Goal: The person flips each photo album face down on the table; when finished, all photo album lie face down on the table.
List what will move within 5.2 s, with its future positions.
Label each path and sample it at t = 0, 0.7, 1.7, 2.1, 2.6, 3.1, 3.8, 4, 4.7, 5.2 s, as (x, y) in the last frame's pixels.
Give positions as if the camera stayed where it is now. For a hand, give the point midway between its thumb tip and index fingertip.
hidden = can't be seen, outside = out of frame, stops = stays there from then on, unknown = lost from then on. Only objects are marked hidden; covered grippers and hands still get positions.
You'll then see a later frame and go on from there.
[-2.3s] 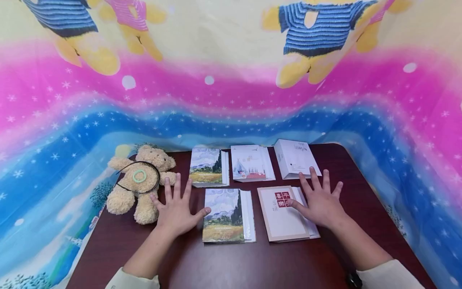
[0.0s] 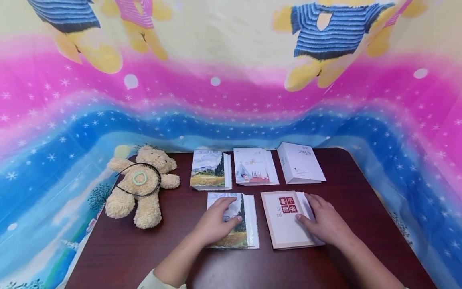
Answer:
pale pink photo album with red characters: (291, 218) (291, 218) (290, 219) (291, 219) (292, 218) (294, 218) (292, 216) (292, 215) (287, 212) (285, 211)
left hand: (242, 208) (260, 209) (271, 214) (273, 215) (276, 213) (279, 213) (280, 209) (280, 208) (282, 209) (283, 210)
right hand: (305, 206) (308, 209) (306, 211) (305, 212) (303, 213) (302, 213) (301, 212) (301, 212) (297, 210) (295, 210)

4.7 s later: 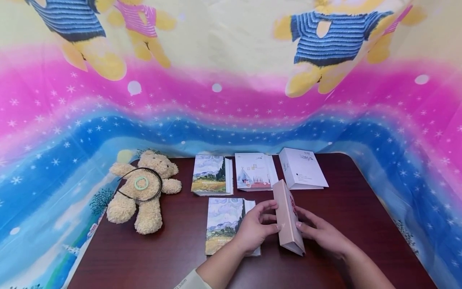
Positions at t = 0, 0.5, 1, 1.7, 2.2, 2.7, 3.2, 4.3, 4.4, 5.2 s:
pale pink photo album with red characters: (289, 218) (287, 216) (288, 216) (294, 216) (298, 217) (301, 217) (303, 217) (310, 219) stops
left hand: (283, 215) (285, 215) (286, 214) (291, 217) (295, 217) (298, 220) (300, 225) (302, 235) stops
right hand: (298, 216) (296, 216) (294, 215) (303, 213) (310, 212) (312, 212) (317, 212) (331, 215) (332, 215) (338, 217)

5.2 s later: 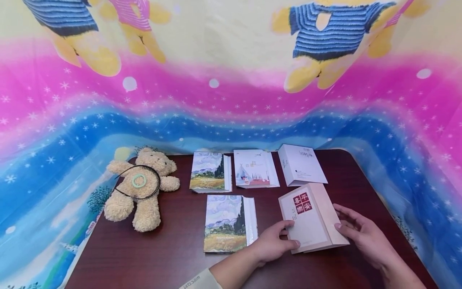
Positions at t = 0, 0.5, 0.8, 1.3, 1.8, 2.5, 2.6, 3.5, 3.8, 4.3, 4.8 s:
pale pink photo album with red characters: (312, 218) (309, 218) (307, 218) (303, 218) (300, 218) stops
left hand: (301, 235) (298, 234) (296, 233) (292, 231) (289, 229) (286, 226) (286, 226) (281, 224) (276, 222) (263, 214) (252, 208)
right hand: (337, 214) (336, 218) (334, 219) (329, 222) (326, 222) (324, 221) (323, 220) (309, 213) (302, 210) (288, 209) (273, 211)

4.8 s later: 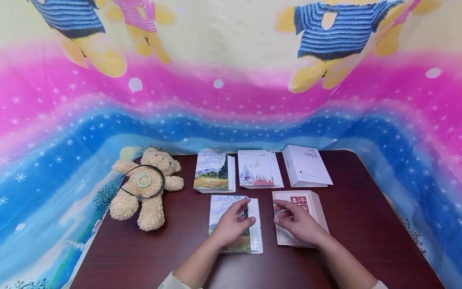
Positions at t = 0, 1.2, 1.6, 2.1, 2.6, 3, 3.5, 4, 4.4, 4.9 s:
left hand: (255, 209) (230, 208) (223, 208) (220, 212) (221, 214) (221, 214) (221, 212) (223, 209) (224, 207) (225, 205)
right hand: (277, 212) (251, 216) (247, 219) (244, 219) (243, 219) (244, 220) (245, 219) (245, 218) (243, 217) (241, 216)

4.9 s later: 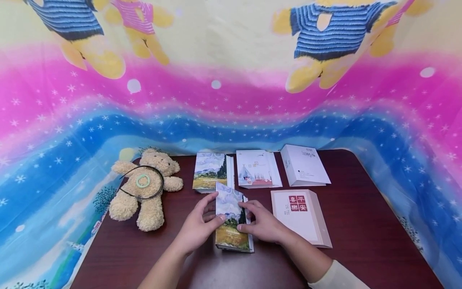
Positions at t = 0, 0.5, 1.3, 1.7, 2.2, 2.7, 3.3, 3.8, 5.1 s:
landscape painting photo album with green spine: (233, 219) (232, 219) (228, 218) (227, 217) (230, 217) (235, 216) (246, 217) (253, 218) (252, 219)
left hand: (223, 204) (226, 205) (229, 204) (229, 204) (231, 204) (234, 207) (243, 211) (251, 213) (248, 221)
right hand: (240, 216) (238, 216) (234, 217) (235, 218) (238, 212) (244, 207) (253, 206) (261, 205) (271, 210)

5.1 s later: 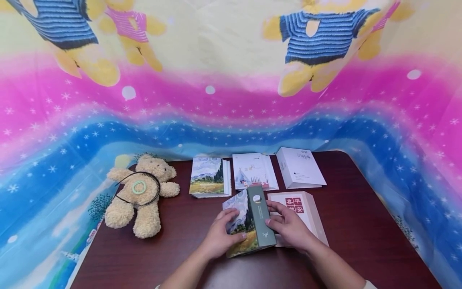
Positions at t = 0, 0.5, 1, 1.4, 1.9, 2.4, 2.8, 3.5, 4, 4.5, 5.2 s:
landscape painting photo album with green spine: (249, 222) (245, 223) (239, 225) (236, 225) (232, 225) stops
left hand: (245, 224) (240, 225) (235, 226) (232, 225) (229, 223) (228, 221) (229, 222) (232, 220) (229, 215) (221, 209) (210, 199)
right hand: (268, 212) (263, 214) (258, 217) (255, 219) (253, 223) (253, 222) (254, 223) (254, 222) (245, 216) (234, 205) (228, 193)

